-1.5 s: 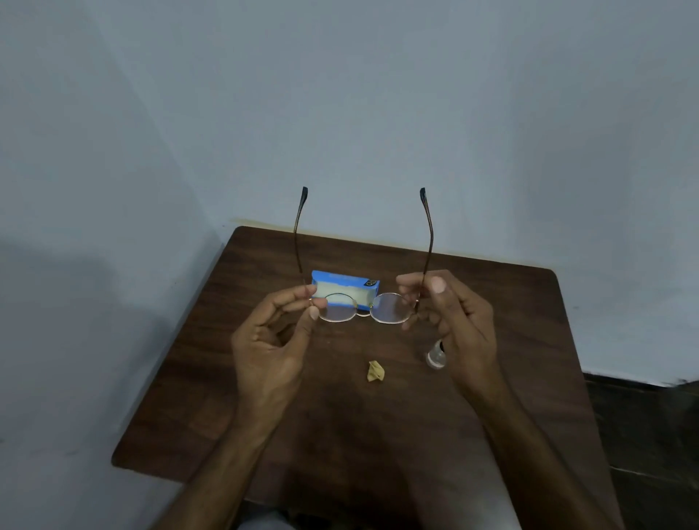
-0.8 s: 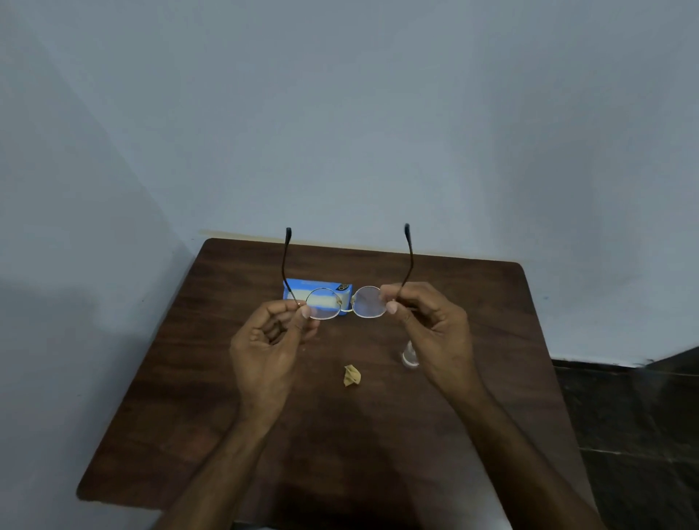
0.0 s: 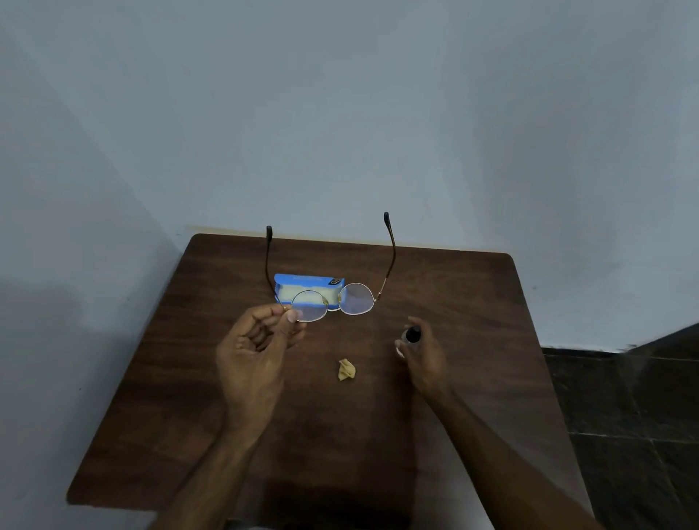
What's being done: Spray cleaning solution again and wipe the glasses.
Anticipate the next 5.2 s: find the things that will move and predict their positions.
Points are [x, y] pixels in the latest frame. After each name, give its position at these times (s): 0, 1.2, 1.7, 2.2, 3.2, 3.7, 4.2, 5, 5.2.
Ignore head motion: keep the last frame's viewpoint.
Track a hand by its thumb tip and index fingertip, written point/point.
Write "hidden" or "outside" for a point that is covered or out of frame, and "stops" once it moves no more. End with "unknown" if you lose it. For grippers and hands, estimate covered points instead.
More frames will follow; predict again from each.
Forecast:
metal-framed eyeglasses: [333, 303] [245, 292] [226, 295] [225, 286] [248, 280] [255, 280] [236, 290] [257, 302] [247, 299]
clear spray bottle with black nozzle: [408, 341] [275, 349] [269, 301] [257, 296] [217, 303] [319, 337] [381, 343] [373, 344] [373, 344]
left hand: [291, 318]/[286, 308] [204, 305]/[193, 294] [184, 311]/[178, 297] [184, 303]/[177, 288] [211, 294]/[200, 278] [212, 294]/[206, 282] [198, 316]/[192, 303] [219, 313]/[211, 303] [206, 310]/[198, 303]
right hand: [397, 343]/[407, 320] [286, 290]/[268, 263] [274, 295]/[276, 277] [264, 292]/[271, 269] [239, 301]/[234, 276] [348, 298]/[358, 276] [390, 331]/[397, 322] [340, 370]/[341, 362] [335, 371]/[338, 370]

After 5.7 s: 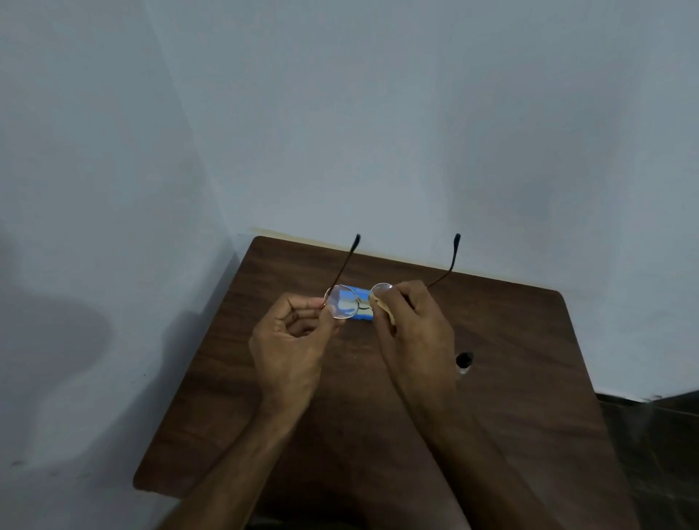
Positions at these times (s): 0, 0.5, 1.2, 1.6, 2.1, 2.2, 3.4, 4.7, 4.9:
metal-framed eyeglasses: [364, 304] [363, 313] [351, 314] [345, 305] [345, 307] [344, 309] [357, 316] [351, 313] [348, 312]
small yellow cleaning cloth: [379, 305] [380, 299] [370, 297] [364, 309] [356, 284] [361, 285] [316, 325] [343, 325] [332, 328]
left hand: [339, 306]/[326, 304] [333, 321]/[325, 315] [328, 320]/[316, 317] [319, 315]/[307, 308] [319, 313]/[310, 305] [319, 315]/[310, 308] [326, 321]/[317, 311] [336, 329]/[327, 317] [337, 327]/[326, 317]
right hand: [379, 308]/[381, 294] [390, 317]/[382, 295] [380, 321]/[374, 294] [367, 332]/[367, 312] [375, 309]/[363, 291] [378, 304]/[370, 289] [336, 321]/[324, 307] [351, 329]/[352, 323] [346, 328]/[341, 319]

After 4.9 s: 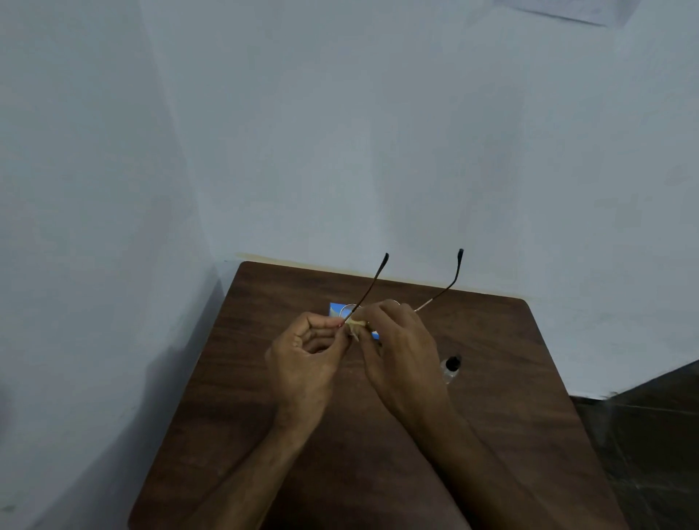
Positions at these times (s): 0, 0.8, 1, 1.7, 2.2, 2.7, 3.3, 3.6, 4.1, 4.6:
metal-framed eyeglasses: [362, 316] [375, 326] [371, 321] [386, 328] [402, 327] [408, 317] [423, 301] [423, 299] [403, 299] [397, 297]
small yellow cleaning cloth: [355, 327] [357, 322] [368, 328] [374, 318] [401, 309] [405, 308] [404, 317] [397, 315] [404, 303] [392, 300]
left hand: [352, 330]/[341, 322] [356, 338]/[347, 326] [356, 339]/[347, 327] [364, 339]/[361, 330] [382, 338]/[381, 330] [390, 332]/[388, 322] [388, 313]/[384, 306] [386, 314]/[384, 306] [379, 309]/[370, 305] [373, 308]/[363, 302]
right hand: [361, 330]/[357, 322] [362, 331]/[363, 323] [374, 336]/[374, 332] [382, 318]/[372, 305] [402, 311]/[395, 301] [412, 309]/[395, 297] [412, 323]/[404, 297] [402, 324]/[398, 300] [412, 325]/[413, 294] [403, 322]/[401, 295]

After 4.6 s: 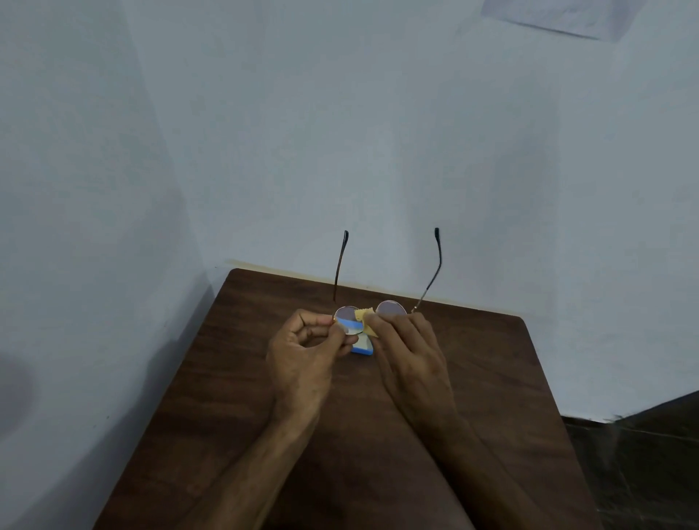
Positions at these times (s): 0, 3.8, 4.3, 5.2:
small yellow cleaning cloth: [365, 321] [378, 298] [373, 312] [378, 314]
left hand: [344, 329]/[334, 322] [333, 320]/[340, 300] [329, 318]/[321, 304] [337, 330]/[328, 311]
right hand: [376, 344]/[375, 317] [382, 302]/[381, 270] [369, 337]/[374, 309] [383, 343]/[388, 316]

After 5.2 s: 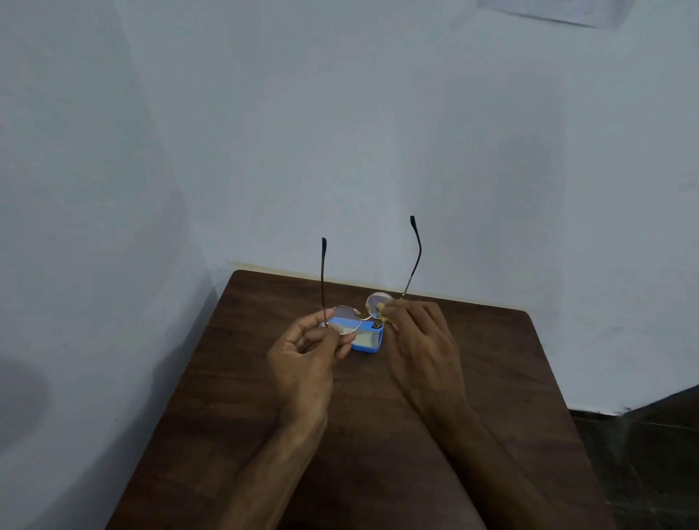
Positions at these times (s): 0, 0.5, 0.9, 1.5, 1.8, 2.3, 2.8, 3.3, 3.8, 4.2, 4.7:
metal-framed eyeglasses: [365, 316] [363, 313] [364, 310] [379, 313] [390, 306] [385, 309] [371, 322] stops
small yellow cleaning cloth: [381, 311] [363, 329] [356, 325] [360, 324] [373, 321] [371, 322] [357, 353] [383, 338] [386, 343] [385, 347] [384, 336]
left hand: [340, 328]/[330, 310] [343, 332]/[326, 308] [347, 332]/[332, 303] [362, 342]/[350, 310] [361, 346]/[360, 308] [359, 322]/[362, 315] [350, 344]/[348, 336] [359, 348]/[352, 337] [362, 347]/[356, 337] stops
right hand: [387, 340]/[391, 314] [362, 338]/[362, 329] [365, 337]/[363, 325] [369, 338]/[364, 328] [378, 329]/[375, 321] [378, 332]/[374, 327] [365, 356]/[365, 353] [388, 335]/[386, 327] [385, 335]/[389, 327] [383, 337]/[389, 329] [385, 331]/[393, 324]

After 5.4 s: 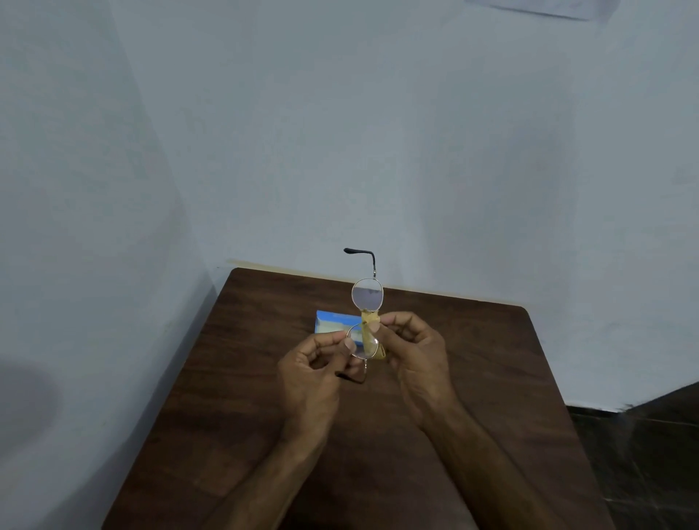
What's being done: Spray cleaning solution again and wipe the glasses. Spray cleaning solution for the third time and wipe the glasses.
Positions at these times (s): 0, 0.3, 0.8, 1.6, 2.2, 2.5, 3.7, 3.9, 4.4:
metal-framed eyeglasses: [367, 316] [371, 318] [352, 324] [382, 373] [374, 356] [376, 340] [370, 366] [361, 360] [322, 349]
clear spray bottle with black nozzle: [436, 378] [436, 378] [436, 378] [436, 378] [436, 378] [436, 378] [446, 384] [444, 373] [409, 384]
small yellow cleaning cloth: [372, 334] [371, 353] [385, 367] [401, 435] [407, 439] stops
left hand: [350, 341]/[347, 334] [352, 340]/[347, 334] [335, 348]/[333, 340] [353, 381]/[356, 375] [345, 341]/[350, 341] [327, 355]/[346, 341] [373, 370]/[377, 370] [363, 364]/[367, 364] [326, 353]/[329, 351]
right hand: [367, 327]/[376, 324] [363, 348]/[364, 342] [389, 368]/[386, 357] [407, 427]/[409, 421] [421, 347]/[421, 342] [429, 341]/[426, 337] [424, 387]/[436, 367] [426, 372]/[431, 362] [392, 348]/[367, 345]

